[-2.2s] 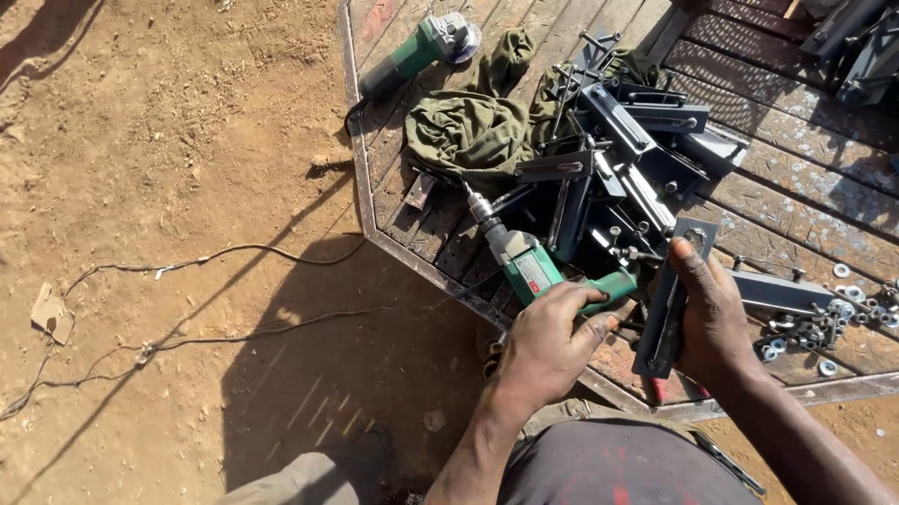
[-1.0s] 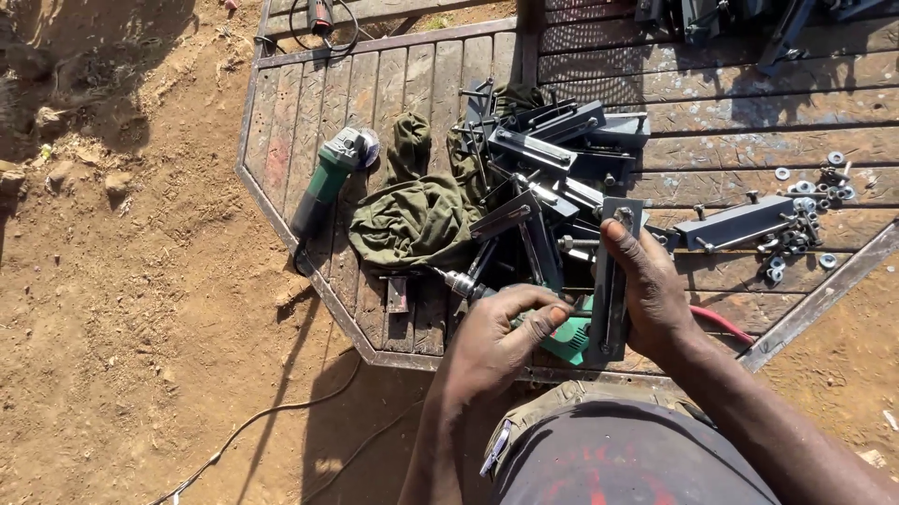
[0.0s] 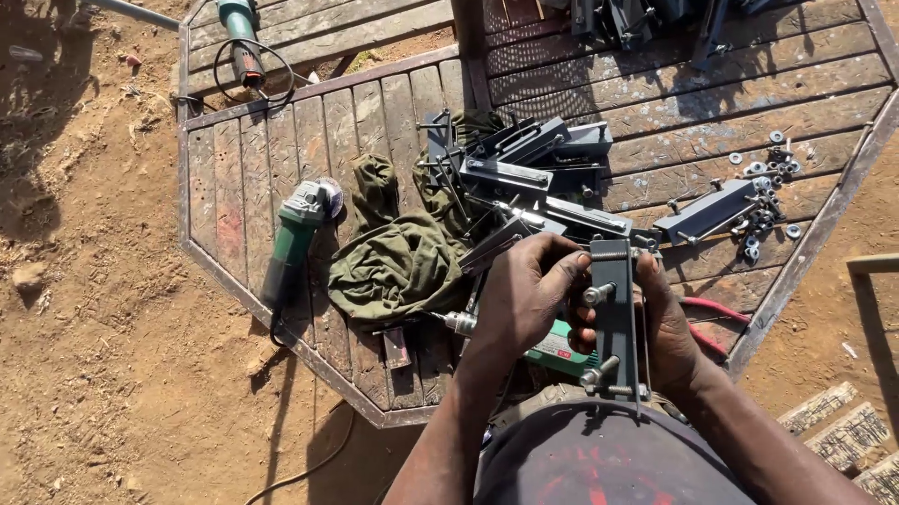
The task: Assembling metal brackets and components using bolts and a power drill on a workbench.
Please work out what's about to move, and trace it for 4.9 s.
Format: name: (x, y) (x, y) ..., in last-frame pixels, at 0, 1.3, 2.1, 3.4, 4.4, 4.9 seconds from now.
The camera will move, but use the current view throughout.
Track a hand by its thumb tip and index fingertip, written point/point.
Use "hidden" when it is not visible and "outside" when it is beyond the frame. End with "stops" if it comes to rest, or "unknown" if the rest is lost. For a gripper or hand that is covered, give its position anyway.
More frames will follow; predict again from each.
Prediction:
dark metal bracket with bolts: (615, 323) (581, 334) (581, 335) (615, 282) (610, 316) hidden
left hand: (598, 265)/(597, 260) (545, 286)/(550, 258) (531, 282)/(547, 262) (557, 368)/(586, 361) (494, 352)/(512, 344) (535, 340)/(539, 318)
right hand: (642, 257)/(574, 278) (603, 264)/(548, 291) (602, 265)/(549, 296) (670, 220)/(587, 235) (636, 266)/(612, 285) outside

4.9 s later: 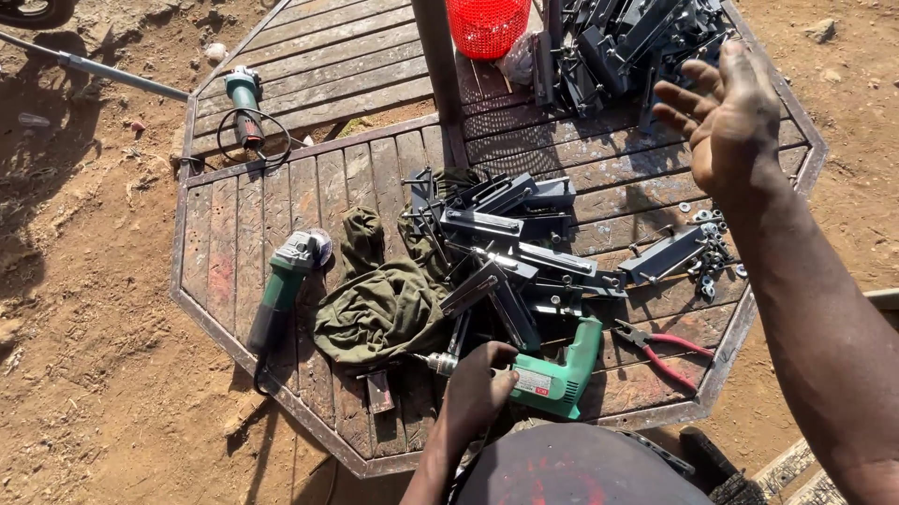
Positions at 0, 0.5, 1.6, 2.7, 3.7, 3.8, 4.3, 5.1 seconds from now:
green power drill: (542, 383) (539, 381) (408, 466) (301, 389) (282, 391) stops
dark metal bracket with bolts: (471, 288) (471, 288) (471, 288) (471, 288) (477, 280) (472, 278) (467, 259) (482, 288)
left hand: (512, 375)/(516, 354) (529, 391)/(546, 354) (386, 454)/(416, 438) (240, 384)/(281, 345) (467, 304)/(459, 265) (462, 304)/(459, 266) (460, 286)/(464, 251) (490, 295)/(479, 269)
right hand: (738, 46)/(719, 45) (700, 380)/(714, 371) (633, 374)/(647, 377) (602, 420)/(613, 420) (530, 373)/(530, 363) (522, 379)/(520, 368) (573, 347)/(569, 344) (555, 372)/(567, 360)

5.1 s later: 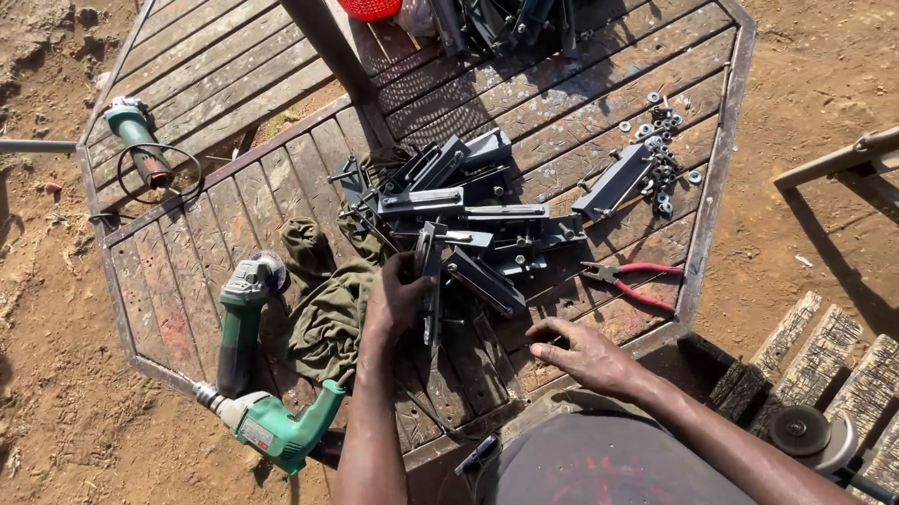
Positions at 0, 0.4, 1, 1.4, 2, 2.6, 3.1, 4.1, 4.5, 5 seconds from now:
dark metal bracket with bolts: (428, 278) (486, 320) (583, 352) (620, 337) (654, 331) (655, 338) (653, 349) (665, 319) (667, 318) (683, 289)
handful of small steel nuts: hidden hidden hidden hidden (668, 157) (668, 157) (643, 173) (664, 158) (653, 156) (521, 354)
left hand: (439, 282)/(424, 256) (514, 345)/(487, 310) (549, 336)/(538, 301) (602, 335)/(606, 302) (664, 199)/(673, 187) (624, 191)/(663, 185) (621, 192)/(654, 183) (669, 166)/(687, 163) (676, 168)/(665, 165) (538, 356)/(526, 353)
right hand: (519, 345)/(534, 325) (520, 371)/(518, 338) (592, 324)/(578, 327) (663, 313)/(629, 302) (679, 291)/(645, 297) (688, 292)/(651, 305) (686, 303)/(653, 312) (691, 276)/(661, 284) (685, 278)/(658, 278) (718, 230)/(686, 249)

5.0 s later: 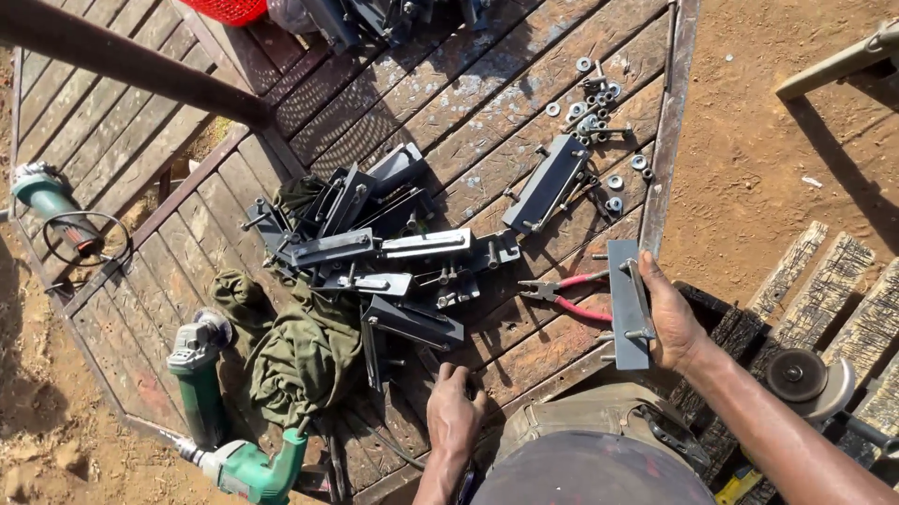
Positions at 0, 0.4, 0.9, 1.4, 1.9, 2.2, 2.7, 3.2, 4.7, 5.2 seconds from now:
dark metal bracket with bolts: (628, 304) (548, 343) (451, 433) (445, 408) (448, 409) (460, 402) (457, 406) (450, 413) stops
small steel hex nut: hidden hidden (404, 405) (388, 395) (389, 404) (392, 404) (382, 418) stops
left hand: (482, 392)/(469, 392) (449, 392)/(455, 378) (407, 414)/(404, 387) (388, 405)/(387, 383) (380, 408)/(390, 394) (393, 412)/(391, 390) (380, 419)/(377, 404) (386, 417)/(381, 401) stops
right hand: (650, 254)/(630, 257) (553, 294)/(543, 329) (444, 372)/(437, 408) (439, 361)/(423, 393) (429, 366)/(413, 379) (450, 360)/(428, 371) (449, 364)/(425, 372) (439, 371)/(417, 373) (435, 386)/(411, 381) (437, 385)/(413, 379)

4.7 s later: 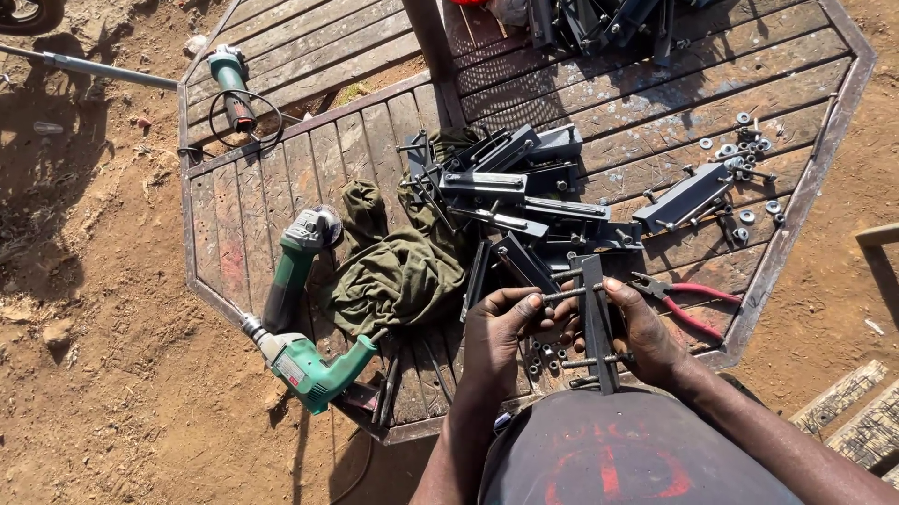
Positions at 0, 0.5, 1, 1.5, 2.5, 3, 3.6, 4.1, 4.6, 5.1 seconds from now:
small steel hex nut: (542, 299) (544, 300) (541, 300) (545, 299) (547, 297) (560, 291) (545, 289) stops
left hand: (541, 297)/(540, 290) (542, 295)/(541, 288) (546, 304)/(538, 285) (541, 305)/(543, 292) (544, 289)/(551, 302) (555, 291)/(554, 294) (572, 296)/(557, 289) (543, 286)/(545, 302) (546, 309)/(544, 317) (542, 291)/(542, 298)
right hand: (608, 280)/(561, 287) (610, 281)/(562, 287) (608, 280)/(562, 287) (608, 281)/(561, 289) (608, 278)/(561, 300) (601, 262)/(567, 304) (580, 256)/(558, 299) (584, 258)/(569, 295) (578, 261)/(564, 307) (582, 260)/(569, 308)

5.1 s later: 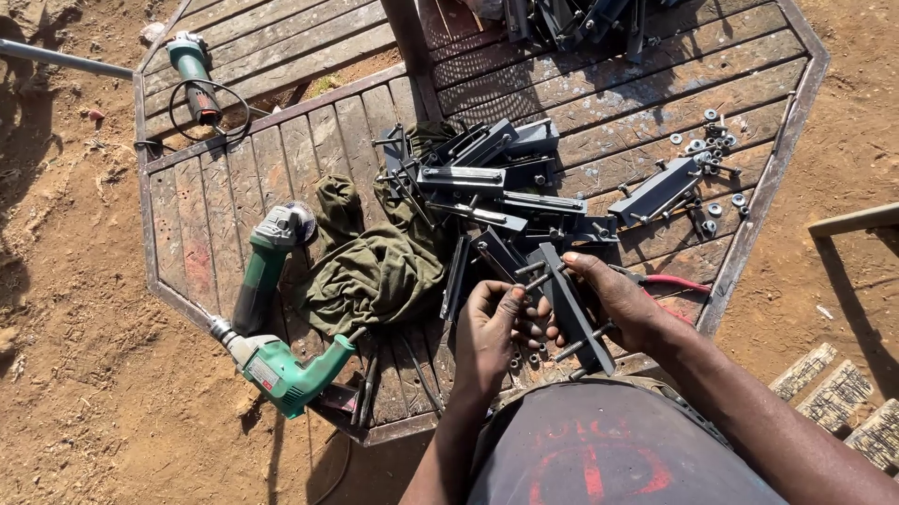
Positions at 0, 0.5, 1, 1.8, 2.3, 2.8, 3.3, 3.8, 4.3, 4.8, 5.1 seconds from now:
dark metal bracket with bolts: (572, 310) (575, 315) (602, 304) (622, 326) (620, 323) (624, 303) (615, 299) (613, 301) (620, 305) (614, 304) (612, 301)
small steel hex nut: (528, 289) (523, 297) (557, 277) (582, 281) (575, 276) (583, 257) (575, 251) (575, 254) (579, 257) (575, 255) (575, 251)
small steel hex nut: hidden hidden hidden (566, 349) (565, 349) (568, 332) stops
left hand: (521, 286)/(521, 293) (545, 309)/(514, 282) (511, 346)/(517, 332) (563, 352)/(564, 337) (566, 346)/(565, 341) (570, 338)/(570, 320) (555, 341)/(561, 317) (568, 328)/(562, 326) (568, 335)/(567, 319) (559, 341)/(568, 336) (563, 341)/(571, 327)
right hand: (560, 254)/(548, 302) (564, 259)/(547, 302) (608, 258)/(581, 296) (621, 276)/(598, 293) (619, 274)/(608, 295) (627, 263)/(605, 268) (618, 257)/(592, 257) (617, 260)/(595, 271) (622, 261)/(602, 283) (617, 258)/(595, 278) (616, 258)/(593, 277)

